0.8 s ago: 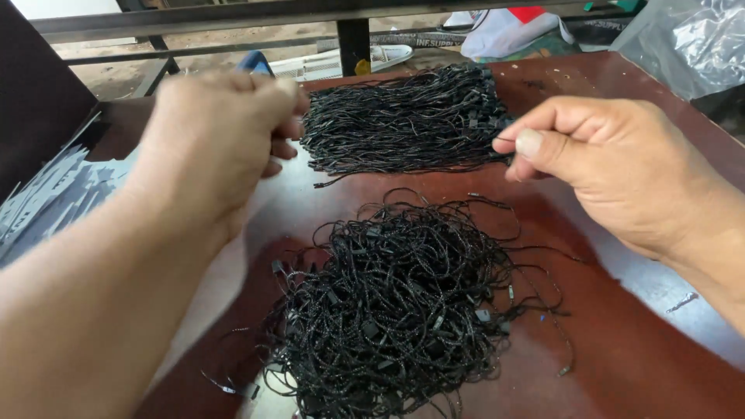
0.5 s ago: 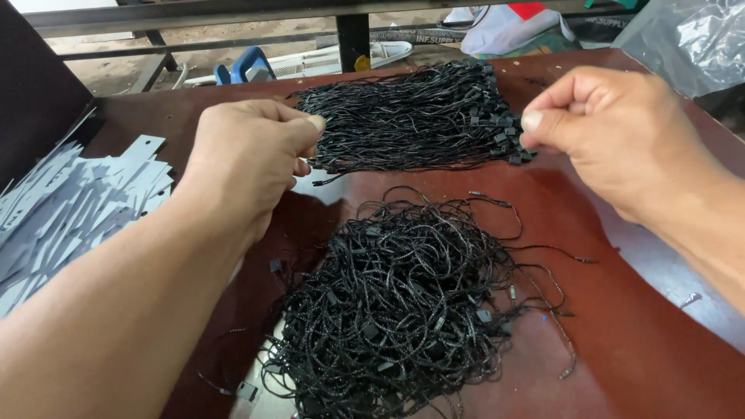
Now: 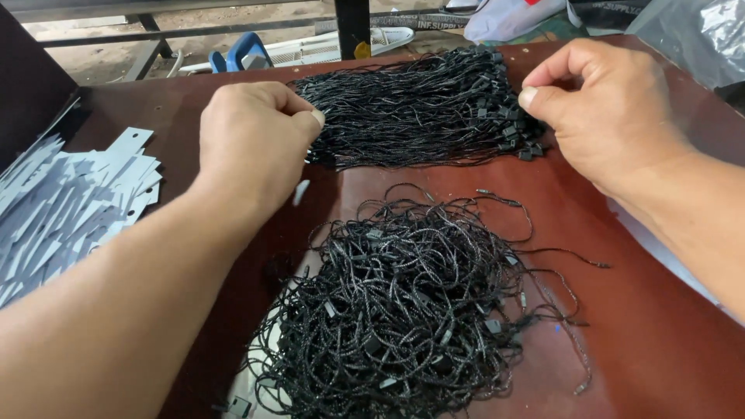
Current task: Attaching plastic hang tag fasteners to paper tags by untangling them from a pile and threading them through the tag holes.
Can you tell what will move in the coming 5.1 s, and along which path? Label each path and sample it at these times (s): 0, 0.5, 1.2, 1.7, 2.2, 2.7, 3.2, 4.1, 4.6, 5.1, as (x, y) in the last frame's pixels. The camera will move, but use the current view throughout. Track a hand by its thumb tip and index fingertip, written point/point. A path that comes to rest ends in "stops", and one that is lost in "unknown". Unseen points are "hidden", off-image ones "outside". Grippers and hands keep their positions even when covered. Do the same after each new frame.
black string hang tag fastener: hidden hidden hidden hidden hidden hidden (440, 212) (470, 195) (526, 135) (511, 171)
left hand: (310, 119)/(319, 135) (317, 128)/(324, 140) (421, 241)/(403, 249) (355, 208)/(373, 189) (361, 215)/(375, 191) (363, 221)/(385, 199) (352, 229)/(392, 207) (494, 241)/(458, 133) (443, 224)/(447, 245) (481, 172)/(472, 227)
right hand: (529, 96)/(528, 95) (523, 101)/(517, 97) (488, 223)/(498, 233) (499, 215)/(485, 205) (508, 205)/(496, 195) (406, 242)/(408, 243) (462, 212)/(442, 208) (495, 181)/(461, 152) (632, 25)/(653, 15) (549, 177)/(548, 176)

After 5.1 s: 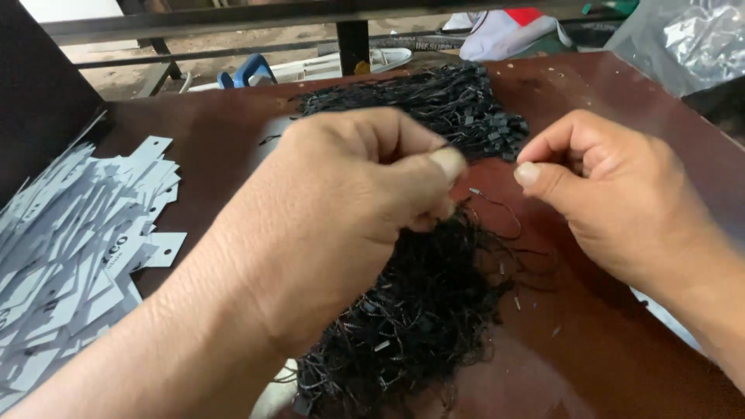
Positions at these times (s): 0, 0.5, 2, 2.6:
black string hang tag fastener: (489, 163) (437, 135) hidden hidden
left hand: (458, 158)/(450, 202) (324, 139)/(319, 162) (409, 234)/(406, 219) (379, 188)/(384, 201)
right hand: (526, 171)/(526, 172) (549, 131)/(549, 130) (476, 239)/(468, 244) (458, 266)/(480, 267)

